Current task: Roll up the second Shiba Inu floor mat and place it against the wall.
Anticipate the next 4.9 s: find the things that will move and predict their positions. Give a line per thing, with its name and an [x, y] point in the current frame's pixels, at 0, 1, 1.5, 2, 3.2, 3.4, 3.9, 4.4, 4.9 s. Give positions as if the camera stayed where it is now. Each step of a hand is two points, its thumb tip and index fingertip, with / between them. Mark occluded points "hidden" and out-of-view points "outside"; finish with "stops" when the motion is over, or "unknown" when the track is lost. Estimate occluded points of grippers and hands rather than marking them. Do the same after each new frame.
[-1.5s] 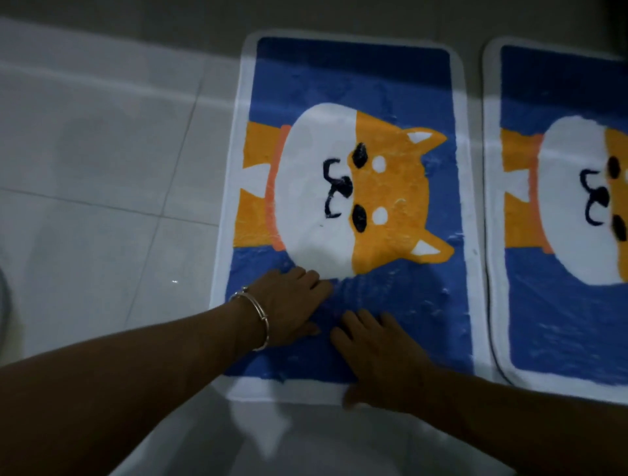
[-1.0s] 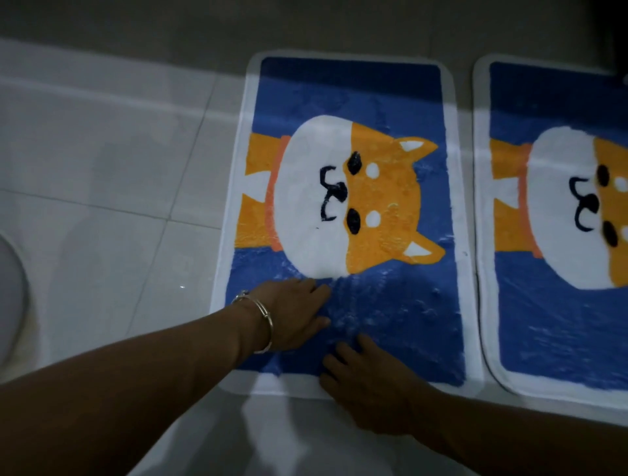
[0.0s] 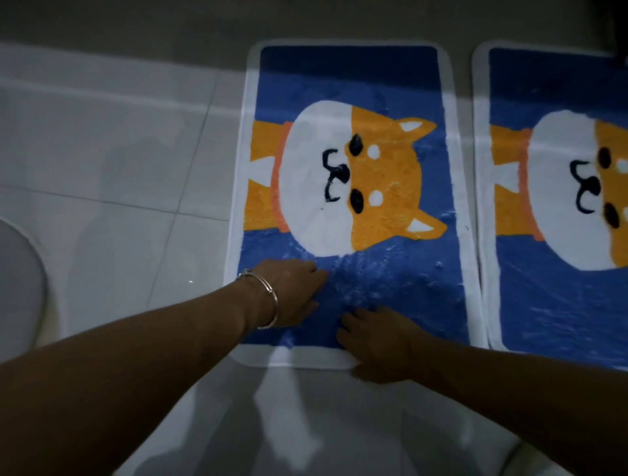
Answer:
blue Shiba Inu floor mat with black backing: [351, 194] [347, 154] [348, 159] [348, 163] [346, 162] [346, 161] [351, 169] [354, 174] [345, 182]
left hand: [322, 295]/[320, 277] [329, 198]/[331, 179] [342, 216]/[332, 202] [322, 272]/[316, 232] [327, 250]/[333, 232] [333, 243]/[341, 223] [342, 246]/[355, 214] [338, 250]/[350, 215] [335, 263]/[345, 233]
right hand: [350, 365]/[341, 329] [340, 234]/[333, 184] [350, 243]/[346, 195] [354, 231]/[357, 231] [362, 262]/[353, 247] [358, 258]/[357, 237] [364, 263]/[356, 242] [362, 260]/[359, 226] [377, 278]/[374, 243]

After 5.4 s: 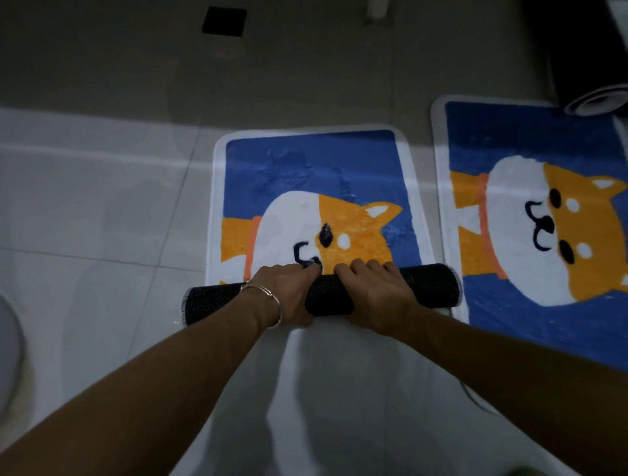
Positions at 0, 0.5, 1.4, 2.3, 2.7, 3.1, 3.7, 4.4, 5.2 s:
blue Shiba Inu floor mat with black backing: [316, 228] [313, 230] [315, 229] [313, 241] [318, 255] [318, 261] [321, 269] [327, 276] [307, 207]
left hand: [314, 310]/[317, 271] [314, 312]/[324, 269] [309, 299]/[325, 258] [309, 296]/[310, 257] [308, 296]/[314, 250] [306, 294]/[310, 245] [308, 297]/[320, 244] [312, 290]/[326, 214] [325, 172]/[303, 173]
right hand: [347, 304]/[339, 270] [348, 312]/[339, 275] [340, 299]/[331, 252] [331, 297]/[317, 246] [325, 299]/[317, 249] [327, 295]/[319, 251] [320, 307]/[321, 254] [325, 291]/[327, 275] [300, 214]/[294, 207]

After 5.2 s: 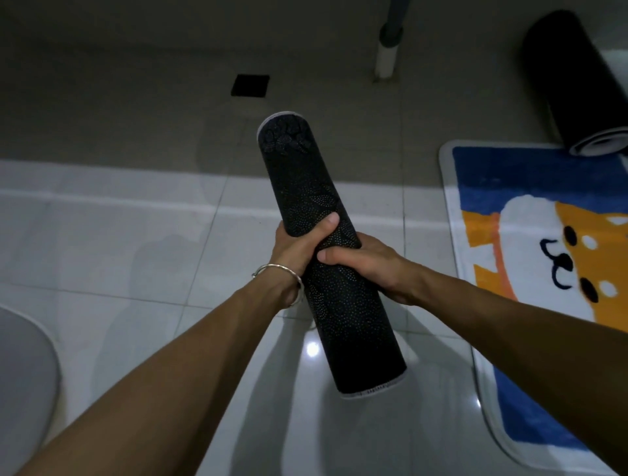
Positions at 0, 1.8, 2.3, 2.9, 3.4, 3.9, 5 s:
blue Shiba Inu floor mat with black backing: [327, 250] [341, 199] [330, 266] [337, 241] [338, 203] [353, 196] [565, 172]
left hand: [343, 219]/[322, 218] [284, 187]/[325, 202] [284, 237]/[295, 253] [351, 250]/[343, 238] [352, 207]/[331, 203] [369, 211]/[356, 203] [550, 222]/[519, 199]
right hand: [321, 258]/[315, 251] [378, 262]/[367, 211] [403, 231]/[370, 199] [370, 221]/[389, 176] [332, 243]/[345, 215] [360, 262]/[365, 216] [569, 212]/[587, 177]

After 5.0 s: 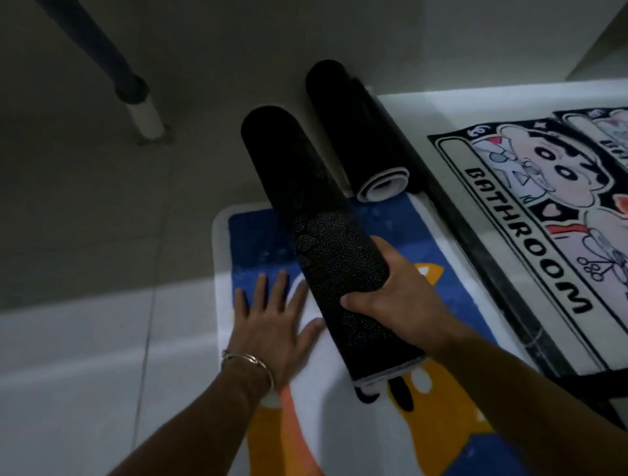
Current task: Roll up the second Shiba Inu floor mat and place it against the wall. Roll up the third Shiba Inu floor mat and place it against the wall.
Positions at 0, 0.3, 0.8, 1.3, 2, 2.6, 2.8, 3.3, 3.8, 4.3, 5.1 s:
blue Shiba Inu floor mat with black backing: [324, 240] [322, 190] [330, 203] [317, 159] [312, 140] [312, 136] [312, 135] [308, 133] stops
blue Shiba Inu floor mat with black backing: [378, 368] [378, 368] [378, 368] [378, 368] [378, 368] [378, 368] [378, 368] [378, 368] [378, 368] [378, 368] [347, 384]
left hand: [322, 314]/[305, 274] [302, 316]/[288, 281] [288, 241]/[290, 206] [297, 239]/[286, 203] [287, 250]/[280, 222] [290, 242]/[284, 212] [289, 245]/[283, 218] [288, 234]/[283, 204] [301, 322]/[290, 275] outside/[242, 412] outside/[251, 475]
right hand: [338, 297]/[346, 245] [331, 237]/[348, 195] [327, 243]/[343, 213] [312, 175]/[329, 153] [307, 152]/[327, 120] [286, 177]/[309, 128] [292, 176]/[310, 128] [302, 264]/[309, 250] [304, 266]/[309, 250] [310, 283]/[309, 243] [189, 424]/[242, 387]

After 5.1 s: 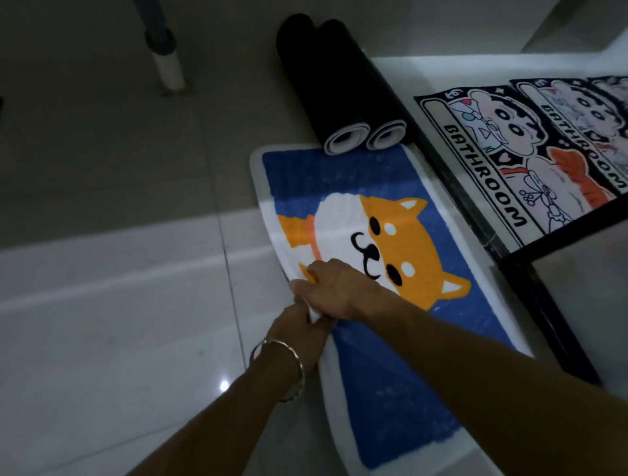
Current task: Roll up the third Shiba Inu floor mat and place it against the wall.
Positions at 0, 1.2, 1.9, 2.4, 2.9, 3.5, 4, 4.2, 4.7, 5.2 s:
blue Shiba Inu floor mat with black backing: [378, 265] [206, 296] [189, 270] [185, 273] [190, 273] [195, 270] [200, 269] [198, 270] [200, 278] [202, 286]
left hand: [334, 304]/[332, 308] outside [89, 371]/[101, 369] [65, 440]/[72, 434] [124, 439]/[159, 381] [107, 462]/[121, 423] [120, 454]/[137, 413] [149, 406]/[156, 384] [148, 426]/[161, 394] [156, 442]/[178, 396]
right hand: [289, 282]/[308, 270] outside/[66, 443] [123, 416]/[114, 398] [124, 442]/[152, 439] [130, 442]/[140, 401] [206, 408]/[205, 388] [189, 396]/[200, 376] [223, 435]/[208, 396] [227, 429]/[210, 395] [208, 421]/[201, 395]

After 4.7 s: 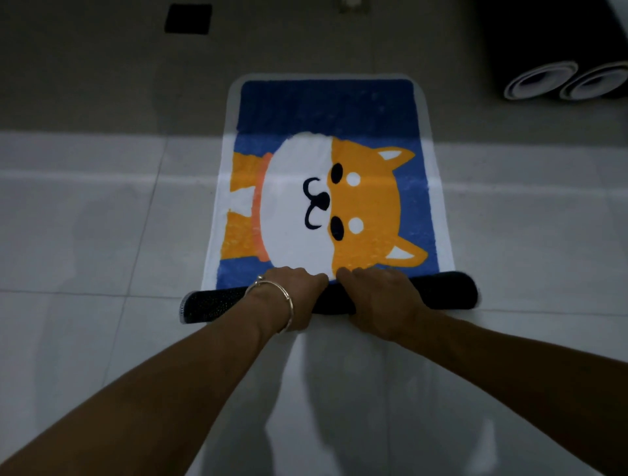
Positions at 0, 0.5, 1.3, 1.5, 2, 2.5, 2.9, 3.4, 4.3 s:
blue Shiba Inu floor mat with black backing: [327, 203] [329, 210] [327, 215] [328, 215] [324, 212] [323, 211] [326, 212] [328, 216] [324, 227]
left hand: [308, 296]/[317, 278] [312, 309]/[328, 284] [314, 319]/[327, 289] [311, 311]/[324, 282] [314, 312]/[325, 279] [319, 306]/[332, 264] [317, 297]/[323, 263] [318, 304]/[328, 267] [324, 315]/[334, 273]
right hand: [362, 322]/[354, 292] [349, 310]/[343, 290] [353, 310]/[347, 284] [353, 309]/[344, 279] [368, 318]/[353, 276] [367, 305]/[349, 264] [378, 304]/[362, 273] [377, 307]/[359, 276] [373, 311]/[359, 279]

